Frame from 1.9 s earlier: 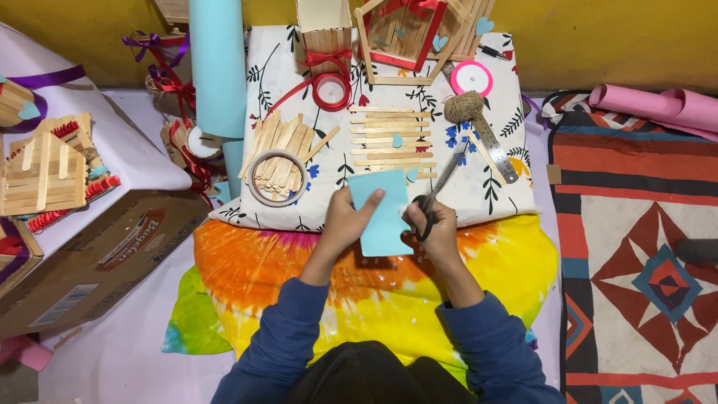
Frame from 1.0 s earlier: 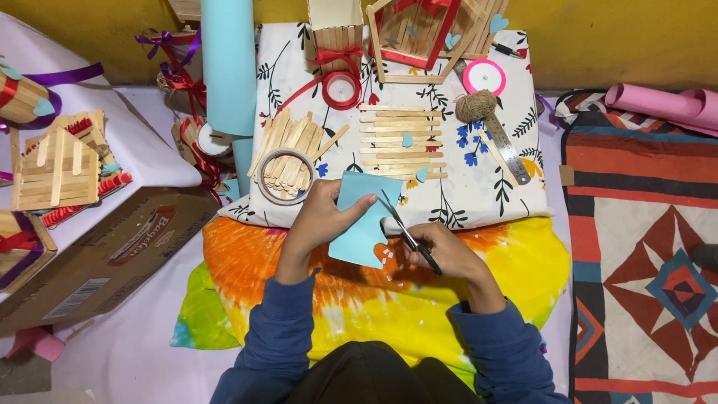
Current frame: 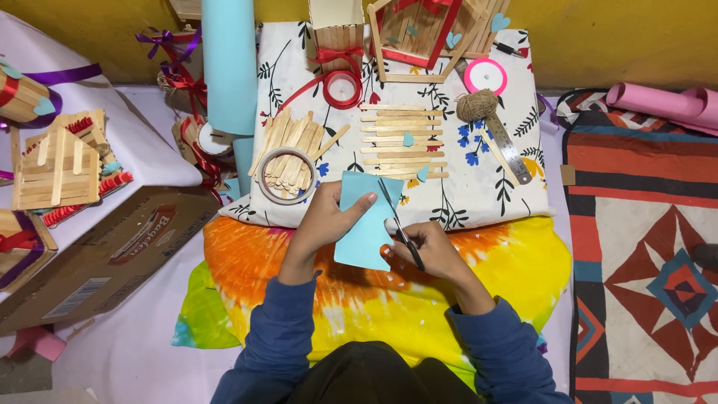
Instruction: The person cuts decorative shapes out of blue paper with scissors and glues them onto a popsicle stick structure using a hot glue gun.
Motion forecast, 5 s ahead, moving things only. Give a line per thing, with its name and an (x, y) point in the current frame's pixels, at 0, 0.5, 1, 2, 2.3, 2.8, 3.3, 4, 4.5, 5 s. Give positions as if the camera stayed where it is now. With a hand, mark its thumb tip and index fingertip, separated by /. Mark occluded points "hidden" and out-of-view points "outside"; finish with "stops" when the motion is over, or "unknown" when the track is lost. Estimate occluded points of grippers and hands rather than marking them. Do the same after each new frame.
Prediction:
black-handled scissors: (402, 230) (407, 185) (398, 196) (394, 188) (399, 186) (385, 189) (395, 193) (395, 199) (471, 175) (470, 167)
folded blue paper sheet: (367, 221) (396, 222) (386, 226) (397, 236) (409, 233) (402, 224) (414, 209) (429, 202) (326, 125) (330, 129)
left hand: (373, 195)/(359, 215) (390, 191)/(384, 216) (384, 195)/(372, 221) (379, 192)/(375, 192) (379, 194)/(378, 197) (377, 187)/(376, 194) (383, 191)/(384, 201) (385, 189)/(386, 198) (278, 137)/(284, 144) (299, 141)/(287, 131)
right hand: (393, 245)/(404, 258) (389, 244)/(402, 252) (387, 249)/(398, 251) (384, 247)/(389, 254) (390, 235)/(380, 248) (387, 246)/(389, 230) (381, 249)/(386, 222) (367, 223)/(376, 232) (456, 189)/(473, 205) (479, 192)/(493, 188)

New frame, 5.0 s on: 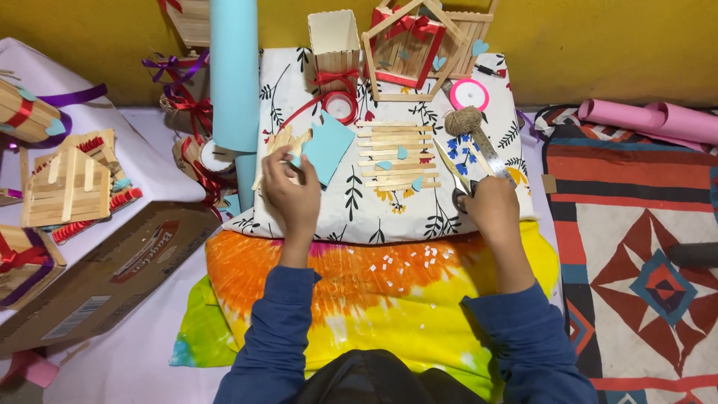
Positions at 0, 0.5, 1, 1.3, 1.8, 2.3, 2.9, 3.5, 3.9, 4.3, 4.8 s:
black-handled scissors: (458, 180) (457, 183) (457, 183) (457, 183) (457, 183) (457, 183) (457, 183) (457, 183) (457, 183) (455, 183) (455, 199)
small blue paper heart: (416, 184) (413, 188) (385, 175) (387, 176) (388, 173) (391, 175) (392, 171) (392, 174) (391, 173) stops
left hand: (301, 159)/(289, 150) (384, 174)/(385, 163) (386, 183)/(392, 169) (384, 176)/(387, 170) (385, 177)/(390, 161) (385, 179)/(387, 168) stops
right hand: (468, 202)/(480, 198) (417, 195)/(411, 183) (384, 184)/(388, 178) (385, 183)/(386, 175) (389, 184)/(390, 173) (396, 173)/(399, 159) (393, 173)/(396, 167) (390, 175)/(393, 169) (393, 176)/(393, 172) (461, 209)/(474, 206) (456, 226)/(454, 214)

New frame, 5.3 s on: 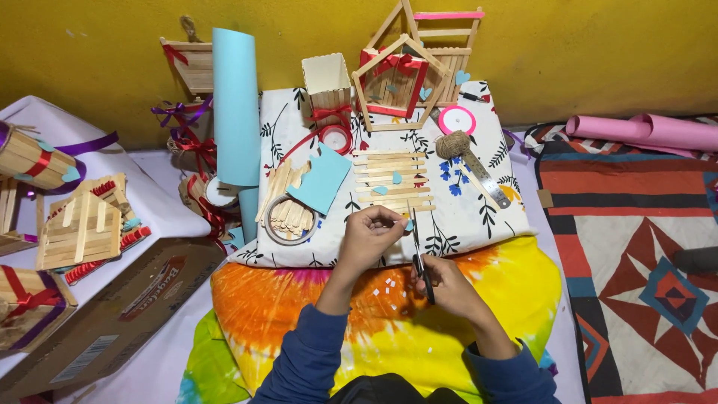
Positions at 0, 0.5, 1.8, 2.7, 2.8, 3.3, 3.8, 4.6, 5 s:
black-handled scissors: (418, 254) (424, 248) (448, 228) (470, 204) stops
small blue paper heart: (408, 226) (414, 229) (411, 222) (388, 198) (386, 200) (384, 196) (387, 194) (383, 183) (384, 183)
left hand: (404, 224)/(402, 220) (409, 230)/(407, 224) (404, 225)/(404, 220) (380, 204)/(380, 196) (379, 204)/(379, 195) (383, 202)/(384, 200) (382, 203)/(379, 195) (381, 197)/(375, 182) (382, 198)/(377, 182)
right hand: (411, 287)/(413, 280) (417, 286)/(419, 278) (435, 260)/(442, 261) (398, 201)/(392, 192) (394, 207)/(389, 197) (392, 202)/(386, 193) (387, 204)/(386, 188) (392, 185)/(388, 177) (392, 187)/(390, 179)

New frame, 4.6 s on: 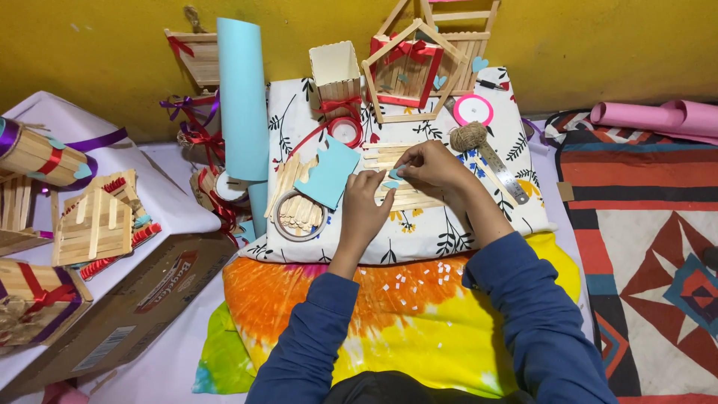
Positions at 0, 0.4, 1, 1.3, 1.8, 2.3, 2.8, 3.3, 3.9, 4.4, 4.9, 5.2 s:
black-handled scissors: (483, 202) (483, 202) (483, 202) (483, 202) (483, 202) (483, 202) (483, 202) (483, 202) (474, 197) (483, 200) (463, 232) (462, 231)
small blue paper heart: (403, 168) hidden hidden hidden (409, 169) (407, 181) (400, 184) (400, 190) (393, 184) (414, 183) (445, 202) (446, 205)
left hand: (392, 190)/(385, 174) (393, 191)/(388, 174) (391, 192)/(390, 176) (389, 192)/(389, 173) (383, 186)/(386, 172) (396, 188)/(394, 174) (397, 193)/(395, 183) (398, 195)/(400, 184) (392, 193)/(388, 186) (411, 188)/(410, 187) (443, 207)/(440, 207) (443, 211)/(440, 211)
right hand: (403, 176)/(400, 168) (403, 178)/(402, 170) (404, 178)/(408, 176) (402, 177)/(403, 176) (410, 178)/(414, 165) (416, 184)/(412, 180) (404, 195)/(405, 184) (415, 190)/(414, 184) (481, 222)/(494, 213) (479, 220)/(489, 217) (444, 264)/(439, 256) (445, 265)/(442, 258)

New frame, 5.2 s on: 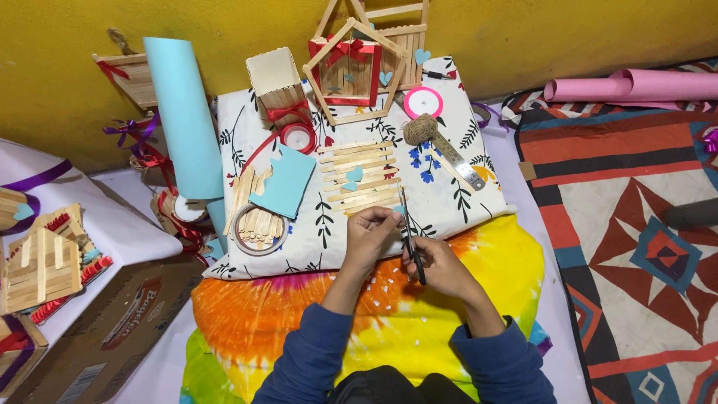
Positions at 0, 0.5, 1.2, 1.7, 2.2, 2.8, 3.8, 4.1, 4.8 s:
black-handled scissors: (409, 237) (412, 235) (412, 239) (430, 214) (424, 193) (419, 207) stops
small blue paper heart: (398, 210) (400, 209) (396, 210) (384, 218) (380, 224) (352, 189) (353, 187) (357, 186) (360, 182)
left hand: (398, 215)/(396, 215) (401, 215)/(399, 214) (392, 218)/(391, 214) (383, 229)/(386, 214) (382, 229)/(384, 212) (353, 194)/(353, 178) (359, 197)/(353, 183) (354, 195)/(353, 184) (350, 188)/(344, 178)
right hand: (405, 270)/(405, 261) (403, 268)/(406, 263) (401, 270)/(409, 268) (437, 240)/(443, 233) (435, 205)/(437, 196) (357, 196)/(354, 183) (363, 192)/(363, 184) stops

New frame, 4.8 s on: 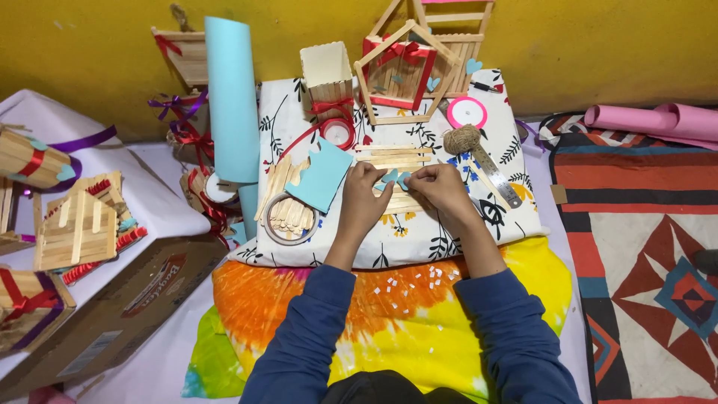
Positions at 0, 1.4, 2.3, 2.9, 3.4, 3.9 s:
small blue paper heart: (380, 186) (380, 186) (380, 186) (385, 186) (411, 176) (438, 166)
left hand: (391, 184)/(385, 173) (388, 185)/(389, 181) (373, 180)/(375, 167) (382, 192)/(379, 191) (387, 195)/(384, 191) (382, 187)/(372, 176)
right hand: (409, 186)/(408, 183) (403, 184)/(414, 178) (414, 199)/(419, 195) (427, 229)/(424, 224) (403, 192)/(402, 188) (442, 180)/(442, 174)

